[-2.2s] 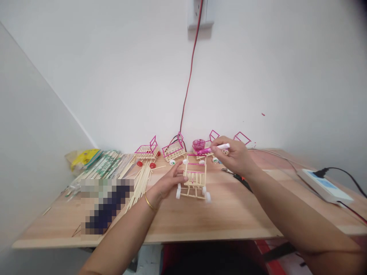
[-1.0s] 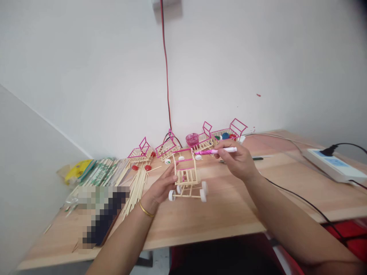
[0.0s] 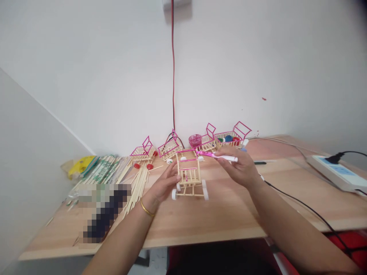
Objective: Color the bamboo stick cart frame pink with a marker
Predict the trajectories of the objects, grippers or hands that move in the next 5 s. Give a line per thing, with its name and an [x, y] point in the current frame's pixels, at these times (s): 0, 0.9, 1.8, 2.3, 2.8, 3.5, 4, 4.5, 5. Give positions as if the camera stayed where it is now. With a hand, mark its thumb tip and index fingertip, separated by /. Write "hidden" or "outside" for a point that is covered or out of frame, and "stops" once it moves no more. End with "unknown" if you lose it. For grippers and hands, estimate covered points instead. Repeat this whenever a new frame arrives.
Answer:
bamboo stick cart with white wheels: [190, 176] [184, 170] [186, 171] [188, 176] [186, 177] [190, 186] [190, 189] [190, 193] [191, 196]
pink and white marker: [218, 157] [211, 160] [222, 150] [219, 153] [222, 151] [218, 153] [217, 156] [217, 162] [222, 154]
left hand: [182, 177]/[180, 160] [182, 175]/[169, 157] [179, 174]/[171, 157] [179, 176]/[177, 159] [177, 176]/[180, 162] [173, 181]/[187, 168] [172, 180]/[189, 170] [170, 181]/[190, 173] [171, 182]/[192, 175]
right hand: [219, 158]/[215, 156] [212, 163]/[207, 160] [222, 151]/[219, 149] [222, 153]/[217, 151] [224, 153]/[219, 151] [224, 154]/[217, 153] [222, 157]/[216, 156] [222, 158]/[215, 159] [228, 153]/[222, 152]

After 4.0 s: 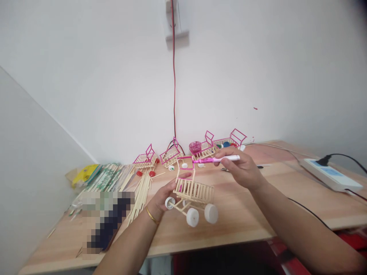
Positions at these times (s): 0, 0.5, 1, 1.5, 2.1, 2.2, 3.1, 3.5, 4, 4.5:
bamboo stick cart with white wheels: [193, 193] [193, 198] [195, 200] [195, 197] [195, 193] [195, 193] [184, 171] [185, 172] [187, 175] [190, 176]
pink and white marker: [217, 160] [217, 165] [221, 158] [221, 162] [224, 168] [223, 168] [195, 141] [194, 141] [204, 137] [194, 155]
right hand: [221, 160]/[216, 160] [221, 162]/[215, 163] [227, 157]/[221, 156] [226, 161]/[220, 161] [225, 166]/[222, 166] [225, 167]/[221, 166] [192, 142]/[195, 142] [193, 142]/[195, 143] [203, 137]/[203, 137] [195, 156]/[193, 155]

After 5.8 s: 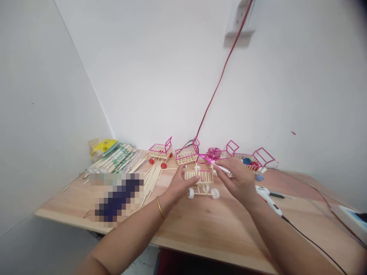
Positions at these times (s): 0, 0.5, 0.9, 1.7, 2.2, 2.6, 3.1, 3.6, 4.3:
pink and white marker: [216, 166] [215, 171] [208, 175] [219, 166] [218, 165] [217, 168] [212, 168] [213, 172] [221, 173]
right hand: [216, 168]/[214, 165] [215, 173]/[212, 169] [210, 179]/[205, 176] [220, 170]/[217, 166] [219, 169]/[215, 164] [215, 169]/[212, 166] [211, 171]/[209, 169] [212, 173]/[211, 172] [218, 175]/[215, 173]

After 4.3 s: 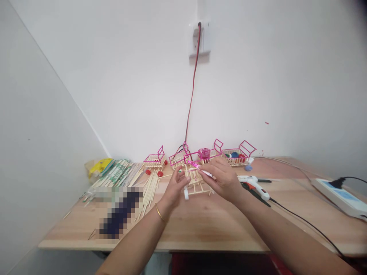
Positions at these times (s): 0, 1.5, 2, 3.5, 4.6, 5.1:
bamboo stick cart with white wheels: [196, 179] [198, 179] [200, 180] [203, 182] [202, 185] [202, 185]
pink and white marker: [202, 170] [220, 158] [216, 163] [236, 175] stops
left hand: [189, 177]/[182, 165] [190, 179]/[187, 165] [194, 184]/[186, 163] [198, 187]/[191, 166] [195, 187]/[195, 170] [195, 186]/[195, 168]
right hand: [201, 173]/[198, 171] [224, 164]/[223, 162] [212, 178]/[215, 166] [239, 182]/[233, 174] [244, 175]/[234, 174] [244, 174]/[234, 176]

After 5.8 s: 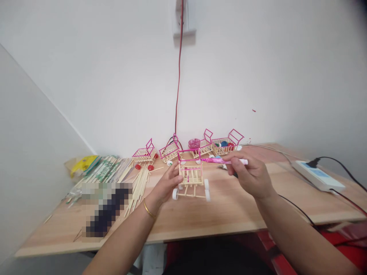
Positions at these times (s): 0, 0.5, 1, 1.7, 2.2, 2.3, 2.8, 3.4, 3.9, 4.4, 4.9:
bamboo stick cart with white wheels: [192, 176] [192, 176] [192, 175] [191, 174] [188, 169] [186, 167] [182, 166] [192, 171] [184, 165] stops
pink and white marker: [224, 161] [229, 162] [222, 163] [203, 167] [221, 157] [218, 157] [205, 157] [211, 157] [226, 144] [214, 138] [205, 146]
left hand: [184, 177]/[183, 159] [184, 177]/[181, 158] [185, 177]/[180, 159] [187, 176]/[178, 157] [185, 173]/[171, 156] [184, 172]/[168, 155] [187, 173]/[166, 154] [186, 191]/[182, 157] [189, 179]/[175, 161] [186, 176]/[169, 158] [188, 179]/[173, 159]
right hand: [233, 158]/[224, 161] [230, 162]/[223, 163] [226, 163]/[220, 163] [204, 170]/[198, 168] [216, 167]/[211, 162] [207, 170]/[209, 161] [187, 174]/[198, 158] [209, 178]/[205, 156] [224, 144]/[221, 142] [218, 138]/[211, 137] [206, 151]/[201, 144]

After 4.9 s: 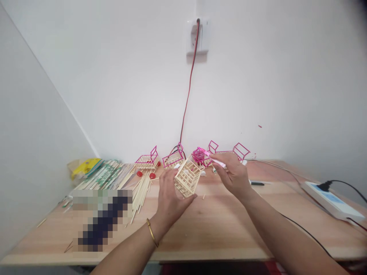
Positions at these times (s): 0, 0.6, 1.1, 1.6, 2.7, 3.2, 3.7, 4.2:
bamboo stick cart with white wheels: [188, 176] [187, 178] [186, 177] [186, 178] [188, 180] [189, 181] [185, 175] [178, 169]
pink and white marker: [213, 160] [206, 166] [206, 165] [204, 168] [201, 171] [204, 173] [211, 176] [203, 145]
left hand: [193, 193]/[178, 170] [191, 191]/[180, 172] [190, 189]/[182, 172] [190, 190]/[184, 174] [195, 192]/[183, 173] [196, 194]/[182, 173] [191, 189]/[175, 169] [185, 183]/[167, 164]
right hand: [214, 165]/[209, 157] [206, 171]/[202, 163] [207, 172]/[203, 164] [205, 174]/[201, 165] [202, 177]/[197, 169] [205, 178]/[199, 171] [212, 179]/[208, 173] [200, 144]/[202, 145]

